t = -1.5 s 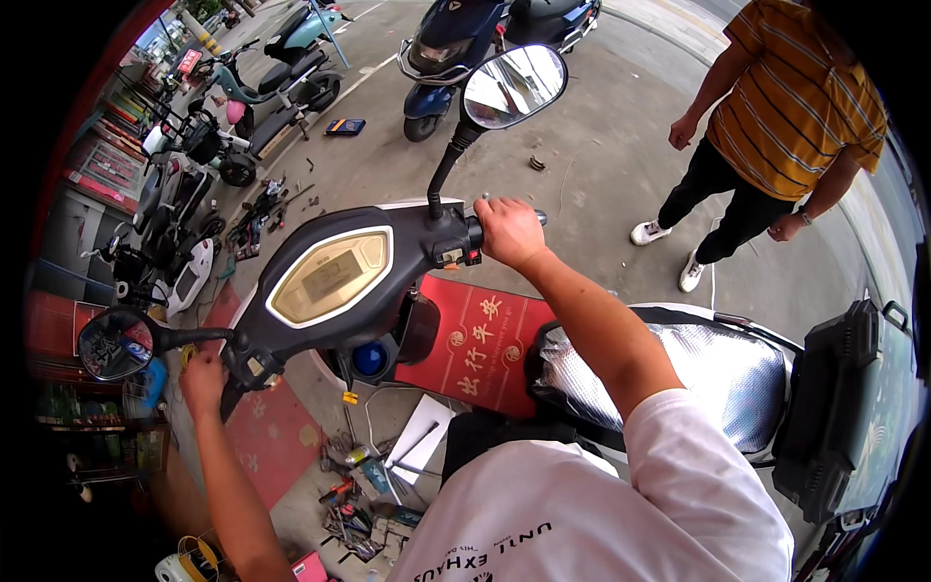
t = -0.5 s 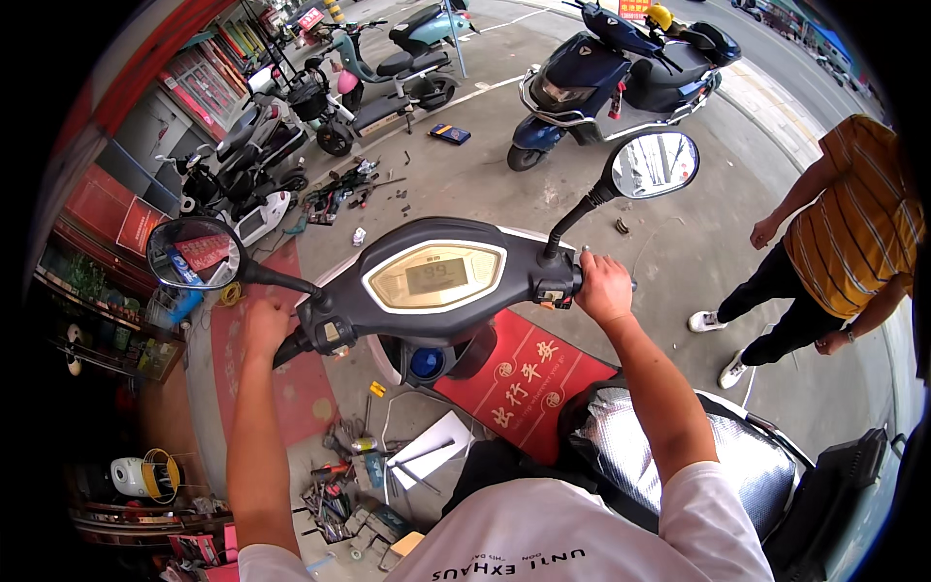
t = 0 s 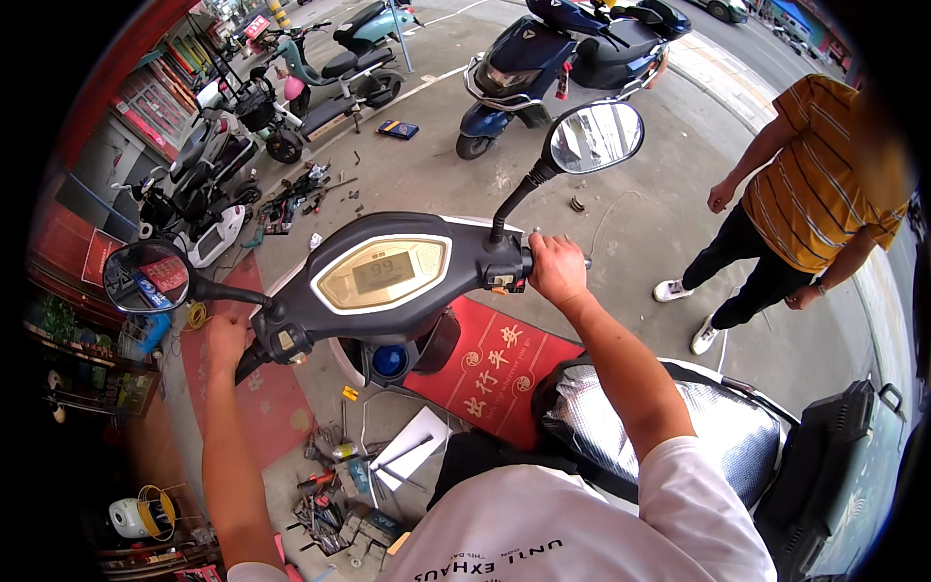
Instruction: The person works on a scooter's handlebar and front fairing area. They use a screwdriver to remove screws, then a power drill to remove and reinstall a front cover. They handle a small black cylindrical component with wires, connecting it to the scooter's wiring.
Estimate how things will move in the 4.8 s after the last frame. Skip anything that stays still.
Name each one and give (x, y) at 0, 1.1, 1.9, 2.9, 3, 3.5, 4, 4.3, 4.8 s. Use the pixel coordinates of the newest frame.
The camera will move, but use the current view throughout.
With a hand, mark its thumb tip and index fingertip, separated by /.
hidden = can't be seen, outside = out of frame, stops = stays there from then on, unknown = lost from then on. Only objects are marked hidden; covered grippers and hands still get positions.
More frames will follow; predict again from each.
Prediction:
left hand: (244, 316)/(246, 321) (246, 314)/(246, 321) (247, 315)/(246, 321) (245, 313)/(246, 319) (244, 314)/(243, 320) (230, 314)/(231, 320) (229, 313)/(228, 319) (224, 315)/(224, 318) (225, 320)/(226, 321)
right hand: (540, 259)/(539, 247) (531, 297)/(533, 245) (529, 294)/(536, 247) (540, 277)/(543, 253) (541, 280)/(542, 248) (577, 298)/(570, 301) (574, 246)/(564, 248) stops

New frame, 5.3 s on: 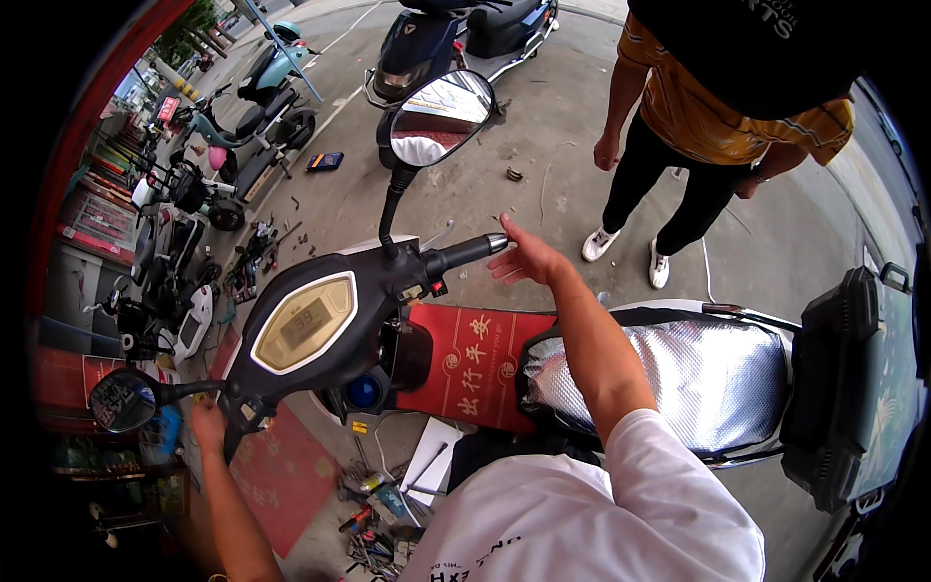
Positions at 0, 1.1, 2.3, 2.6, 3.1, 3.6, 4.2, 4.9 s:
left hand: (211, 403)/(216, 407) (213, 403)/(218, 407) (202, 389)/(202, 389) (234, 437)/(231, 437) outside (336, 563)/(340, 560) outside outside
right hand: (503, 218)/(494, 249) (491, 251)/(484, 238) (499, 403)/(500, 403) (512, 404)/(512, 405) (518, 432)/(524, 436) (509, 354)/(513, 350) (502, 348)/(503, 351) (431, 433)/(436, 432)

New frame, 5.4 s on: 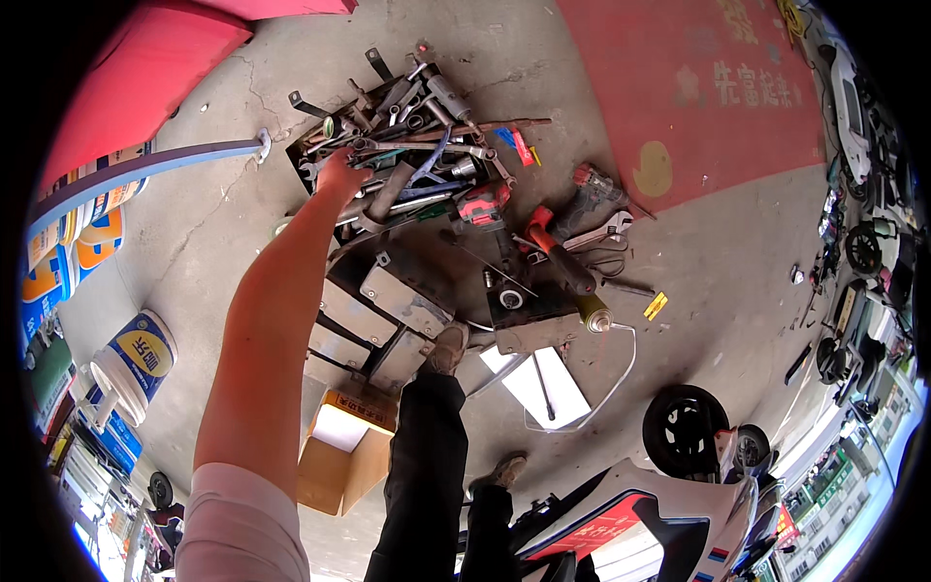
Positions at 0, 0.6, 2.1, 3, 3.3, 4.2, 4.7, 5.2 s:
teal folding hex key set: hidden (288, 230) outside outside outside outside stops
left hand: (367, 173)/(348, 151) (286, 215)/(275, 209) outside outside outside outside stops

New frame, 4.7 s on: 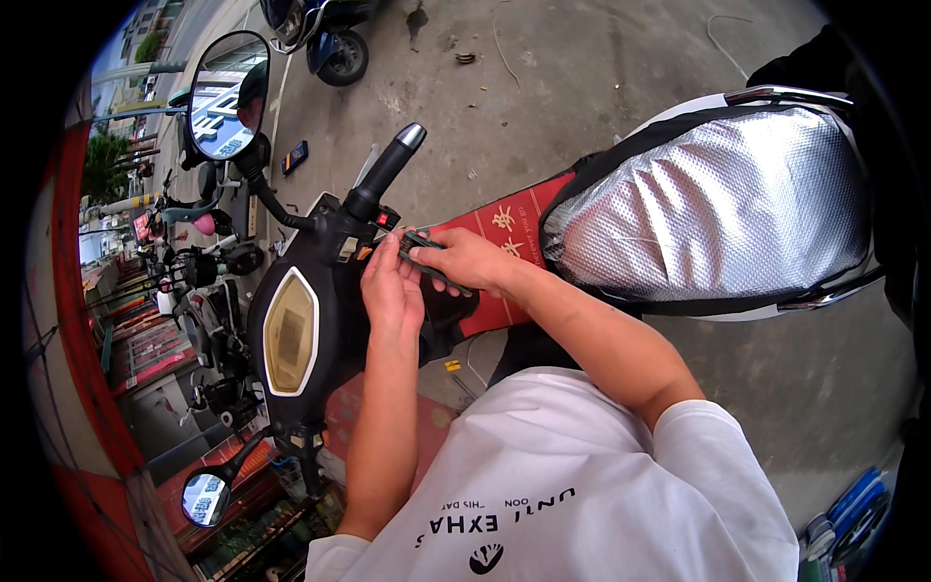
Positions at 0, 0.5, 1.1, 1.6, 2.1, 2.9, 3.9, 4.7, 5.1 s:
teal folding hex key set: (428, 258) (431, 259) (429, 259) (425, 260) (427, 246) (444, 255) (431, 268) (431, 272) (431, 276)
left hand: (388, 237)/(401, 229) (388, 235)/(400, 229) (383, 236)/(396, 230) (383, 234)/(401, 227) (409, 218)/(425, 222) (448, 244)/(443, 230) (389, 232)/(422, 240) (400, 228)/(425, 244) (402, 226)/(425, 243)
right hand: (415, 253)/(421, 270) (417, 250)/(423, 270) (413, 247)/(424, 265) (412, 267)/(415, 267) (430, 259)/(441, 234) (405, 218)/(419, 212) (388, 145)/(407, 149) (392, 147)/(405, 147) (404, 213)/(381, 202)

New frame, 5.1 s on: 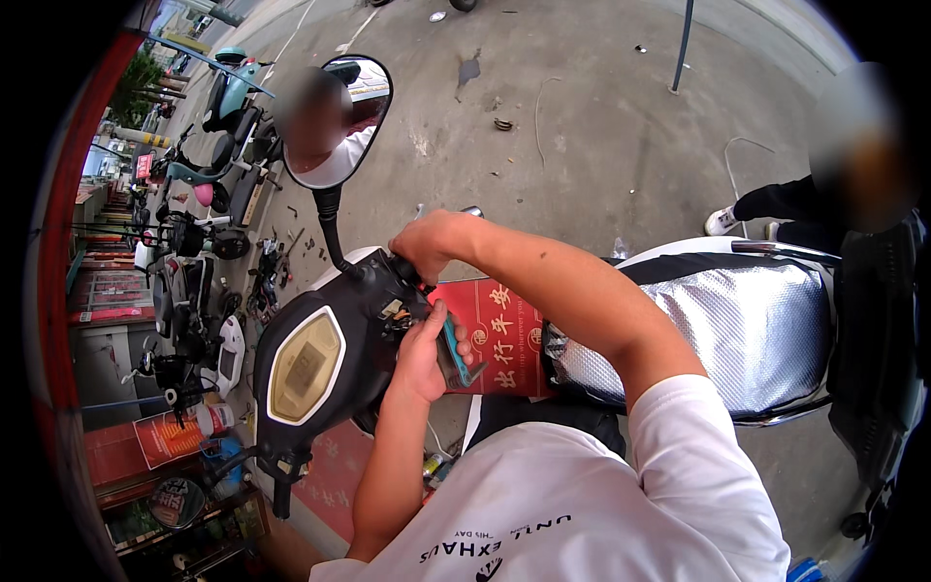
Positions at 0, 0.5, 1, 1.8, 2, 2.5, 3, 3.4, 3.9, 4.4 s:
left hand: (440, 299)/(455, 320) (444, 301)/(458, 320) (451, 304)/(464, 323) (455, 305)/(463, 324) (455, 304)/(462, 323) (456, 312)/(458, 322) stops

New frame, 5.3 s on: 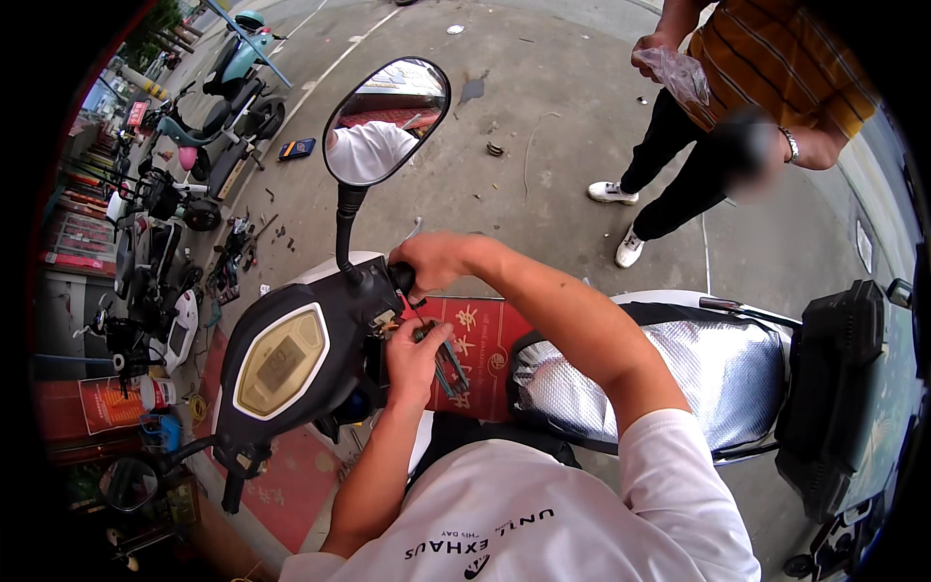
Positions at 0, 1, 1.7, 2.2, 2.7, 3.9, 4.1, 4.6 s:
teal folding hex key set: (444, 362) (445, 358) (437, 359) (432, 362) (430, 365) (418, 368) stops
black scooter throttle grip with chrome end: (425, 263) (422, 261) (420, 258) (417, 258) (418, 257) (411, 249) (412, 250) (425, 250)
left hand: (442, 325)/(442, 323) (441, 328)/(429, 324) (445, 325)/(442, 322) (430, 332)/(437, 333) (441, 310)/(431, 326) (426, 312)/(421, 325) (426, 312)/(422, 323) (440, 327)/(430, 337)
right hand: (419, 300)/(400, 278) (412, 304)/(398, 277) (411, 303)/(399, 278) (410, 302)/(397, 274) (412, 302)/(398, 274) (394, 298)/(390, 281) (397, 296)/(392, 278) (423, 296)/(399, 263)

